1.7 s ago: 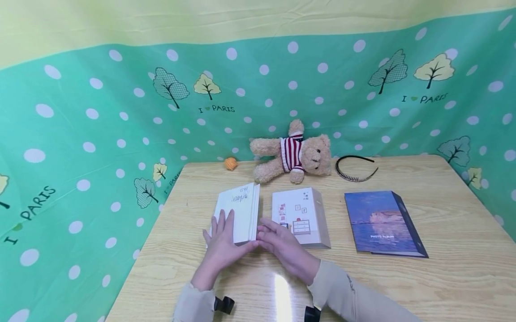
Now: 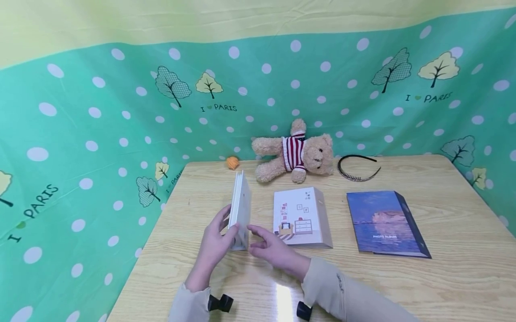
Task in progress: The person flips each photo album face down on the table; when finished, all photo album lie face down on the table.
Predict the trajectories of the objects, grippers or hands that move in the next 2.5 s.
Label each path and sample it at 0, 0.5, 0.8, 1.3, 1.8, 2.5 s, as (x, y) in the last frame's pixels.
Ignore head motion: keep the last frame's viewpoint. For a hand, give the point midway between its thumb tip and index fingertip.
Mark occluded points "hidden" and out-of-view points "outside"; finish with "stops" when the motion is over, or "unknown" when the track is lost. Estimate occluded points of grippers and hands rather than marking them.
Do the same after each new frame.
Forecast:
left hand: (231, 215) (214, 213) (208, 214) (208, 217) (215, 221) unknown
right hand: (245, 240) (248, 235) (251, 232) stops

